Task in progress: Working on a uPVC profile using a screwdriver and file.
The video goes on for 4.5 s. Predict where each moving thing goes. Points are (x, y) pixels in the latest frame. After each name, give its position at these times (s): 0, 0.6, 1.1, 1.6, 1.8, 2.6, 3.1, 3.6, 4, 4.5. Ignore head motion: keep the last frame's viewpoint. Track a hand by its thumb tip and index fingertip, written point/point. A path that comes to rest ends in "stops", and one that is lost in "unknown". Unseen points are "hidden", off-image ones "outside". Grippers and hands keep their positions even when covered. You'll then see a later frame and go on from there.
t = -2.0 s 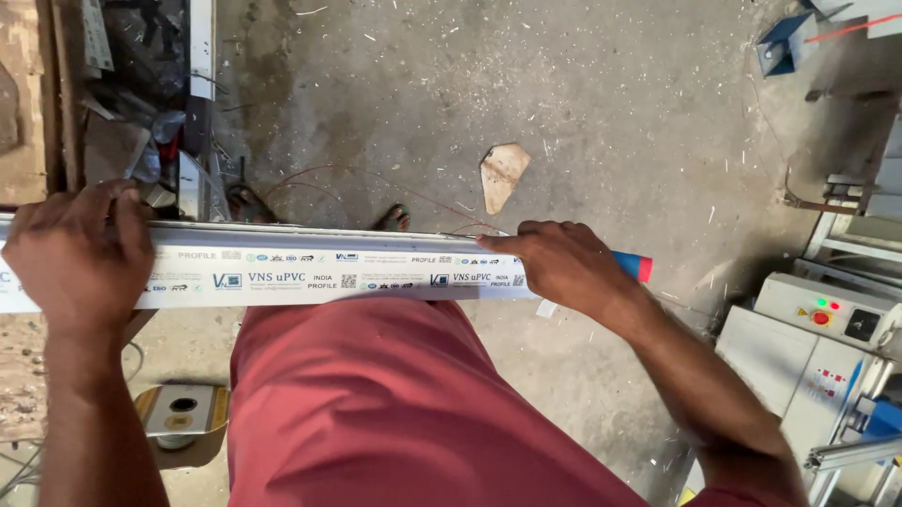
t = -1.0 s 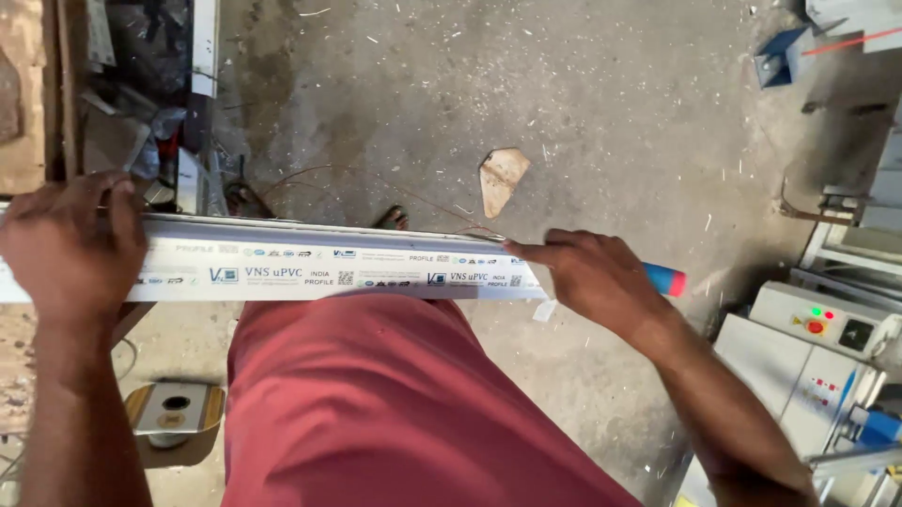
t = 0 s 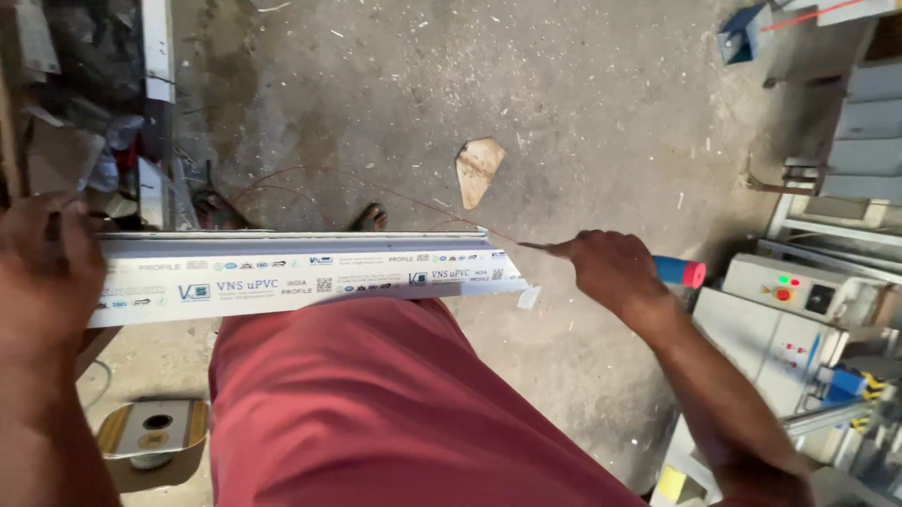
white uPVC profile: (225, 277) (221, 274) (214, 284) (218, 279) (216, 281) (192, 289) (209, 312) (229, 327) (221, 314) (221, 314)
chisel with blue and red handle: (617, 262) (540, 260) (535, 248) (580, 259) (622, 252) (646, 283) (551, 287) (475, 378) (470, 363) (477, 341)
left hand: (89, 211)/(92, 205) (66, 226)/(72, 215) (64, 220)/(65, 216) (71, 224)/(71, 217) (80, 219)/(83, 212) (174, 249)/(177, 231) (465, 262)/(442, 259) (454, 269)/(460, 256) (505, 220)/(485, 228) (425, 215)/(413, 216)
right hand: (588, 269)/(560, 259) (529, 266)/(480, 248) (521, 257)/(479, 245) (563, 263)/(524, 251) (602, 253)/(567, 239) (613, 276)/(581, 263) (541, 289)/(550, 262) (469, 361)/(471, 348) (463, 343)/(463, 330) (469, 327)/(466, 319)

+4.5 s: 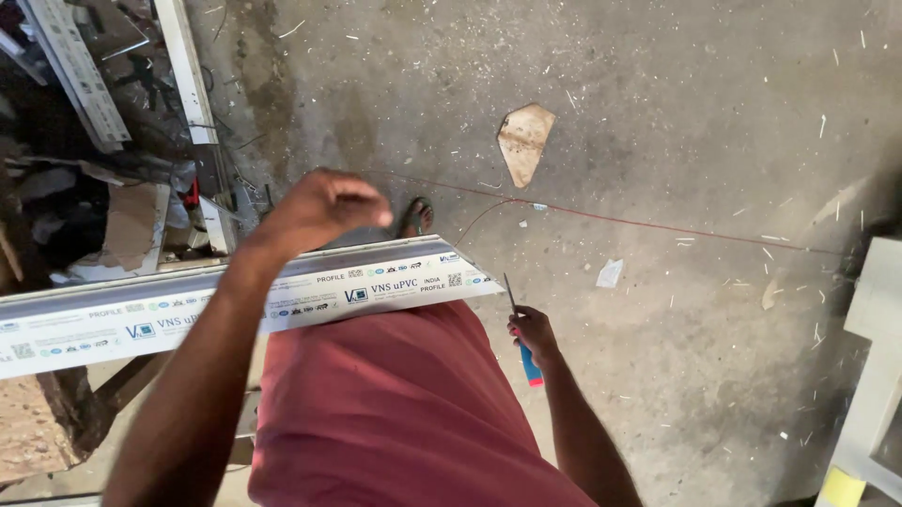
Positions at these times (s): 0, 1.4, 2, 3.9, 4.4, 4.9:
white uPVC profile: (162, 314) (56, 333) (12, 373) hidden hidden (2, 309)
chisel with blue and red handle: (521, 332) (573, 190) (399, 206) (309, 224) (306, 224) (335, 208)
left hand: (383, 211)/(381, 212) (238, 254)/(240, 246) (305, 284)/(302, 265) unknown
right hand: (511, 318)/(510, 308) (566, 202)/(564, 166) (407, 244)/(402, 178) (323, 228)/(283, 224) (320, 227)/(280, 226) (331, 225)/(331, 212)

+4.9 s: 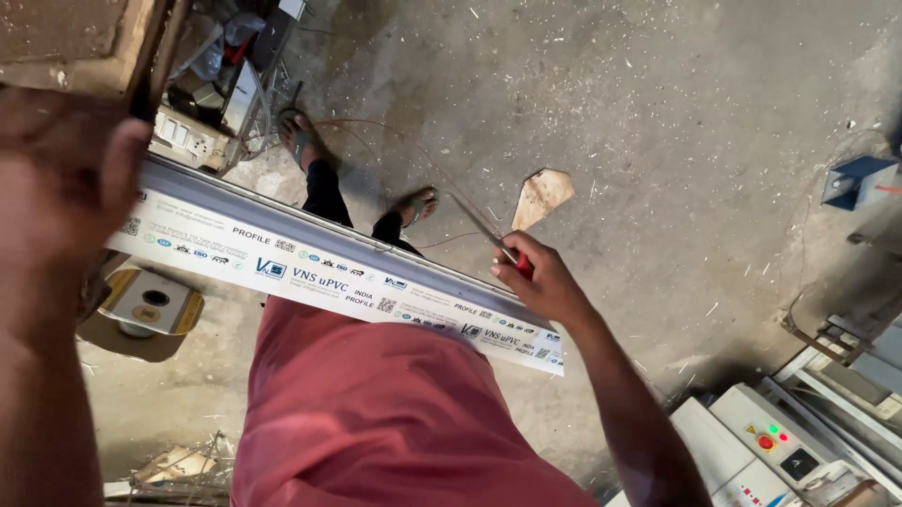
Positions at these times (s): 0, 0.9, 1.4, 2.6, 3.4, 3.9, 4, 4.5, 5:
white uPVC profile: (176, 221) (166, 221) (150, 212) (152, 200) (167, 191) (163, 202) (161, 203) (146, 200) (132, 193)
chisel with blue and red handle: (507, 252) (539, 315) (539, 317) (531, 296) (505, 301) (500, 321) (475, 307) (469, 307) (450, 306)
left hand: (104, 152)/(89, 165) (289, 234)/(279, 231) (203, 244)/(64, 247) (175, 251)/(246, 176) (199, 254)/(241, 190) (203, 259)/(245, 185) (203, 257)/(253, 182) (207, 261)/(263, 188) (211, 264)/(273, 191)
right hand: (496, 266)/(496, 250) (522, 320)/(535, 312) (532, 313)/(530, 303) (523, 300)/(490, 276) (504, 309)/(465, 283) (481, 321)/(450, 296) (468, 314)/(431, 289) (461, 315)/(424, 290) (439, 313)/(400, 288)

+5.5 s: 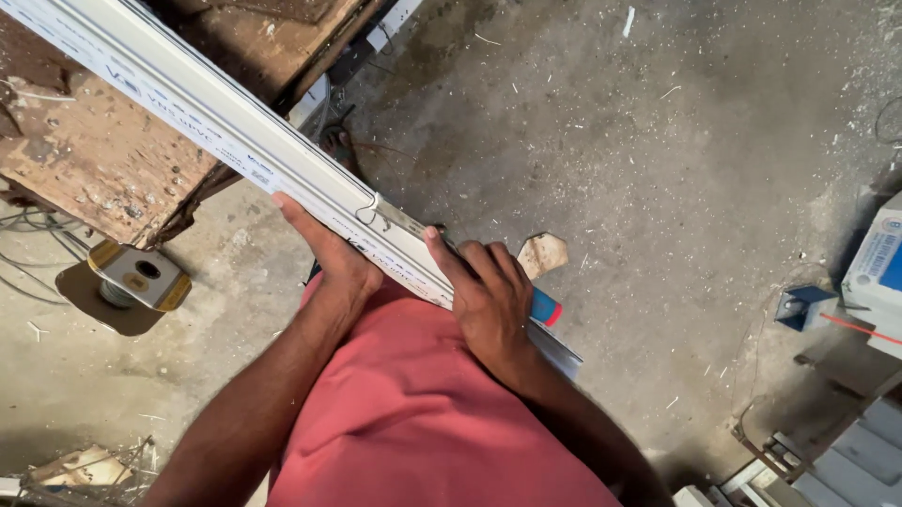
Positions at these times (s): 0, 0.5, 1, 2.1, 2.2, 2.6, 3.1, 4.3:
white uPVC profile: (230, 127) (216, 124) (212, 111) (174, 94) (172, 90) (164, 94) (165, 88) (188, 79)
chisel with blue and red handle: (467, 261) (462, 264) (427, 232) (367, 192) (363, 190) (350, 186) (345, 182) (292, 87)
left hand: (277, 209)/(335, 166) (276, 211)/(328, 166) (283, 212)/(339, 171) (286, 216)/(336, 167) (288, 216)/(335, 168) (285, 219)/(328, 166) (285, 223)/(329, 170) (311, 216)/(357, 183)
right hand: (457, 271)/(433, 232) (450, 273)/(424, 231) (415, 241)/(384, 196) (360, 205)/(316, 153) (356, 203)/(311, 150) (345, 200)/(297, 147) (339, 193)/(294, 141) (258, 113)/(257, 58)

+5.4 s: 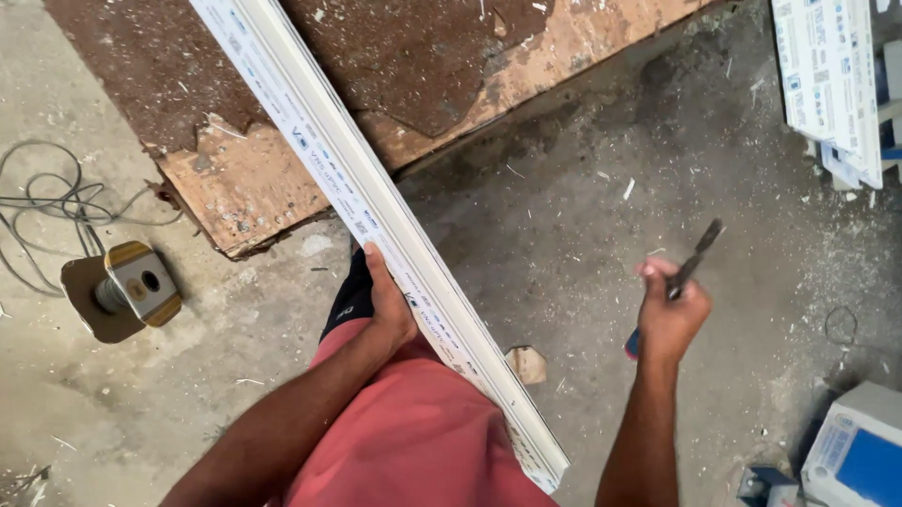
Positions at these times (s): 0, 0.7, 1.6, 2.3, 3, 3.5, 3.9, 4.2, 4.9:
white uPVC profile: (316, 130) (382, 207) (378, 205) (379, 205) (383, 209) (380, 200) (387, 210) (386, 208) (379, 205)
chisel with blue and red handle: (675, 287) (615, 456) (604, 484) (606, 480) (600, 466) (603, 470) (599, 468) (596, 465) (591, 454)
left hand: (367, 252)/(406, 236) (348, 202)/(384, 171) (330, 181)/(378, 147) (331, 188)/(365, 145) (336, 185)/(377, 147) (328, 185)/(359, 145) (341, 195)/(374, 145) (336, 190)/(375, 148) (326, 191)/(359, 147)
right hand: (650, 269)/(650, 263) (599, 452)/(605, 419) (589, 475)/(586, 444) (589, 472)/(585, 438) (585, 458)/(581, 424) (582, 454)/(581, 424) (580, 455)/(580, 425) (575, 452)/(575, 424) (574, 438)/(570, 410)

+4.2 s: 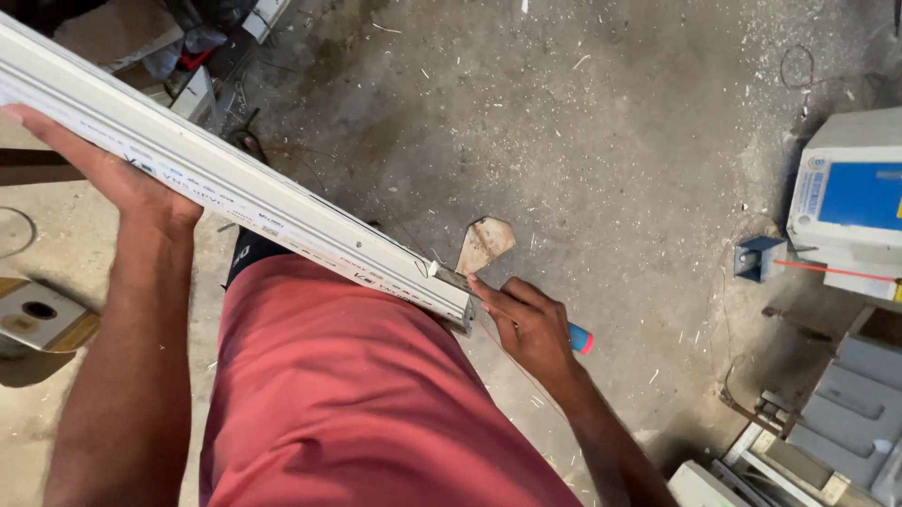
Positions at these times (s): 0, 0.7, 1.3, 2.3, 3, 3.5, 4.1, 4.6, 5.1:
white uPVC profile: (145, 137) (145, 138) (135, 131) (135, 124) (129, 117) (125, 121) (124, 124) (162, 138) (164, 150)
chisel with blue and red handle: (510, 304) (498, 296) (479, 279) (451, 270) (440, 262) (412, 212) (525, 190) (446, 247) (583, 299)
left hand: (29, 137)/(74, 63) (29, 146)/(65, 74) (32, 142)/(95, 85) (61, 148)/(118, 113) (65, 148)/(119, 89) (80, 157)/(142, 121) (74, 152)/(131, 105) (91, 148)/(98, 95) (43, 136)/(116, 64)
right hand: (488, 303)/(470, 274) (478, 289)/(457, 262) (451, 274)/(430, 249) (419, 263)/(398, 236) (413, 256)/(388, 227) (385, 208)/(392, 167) (515, 154)/(512, 122) (398, 245)/(408, 226) (551, 292)/(561, 261)

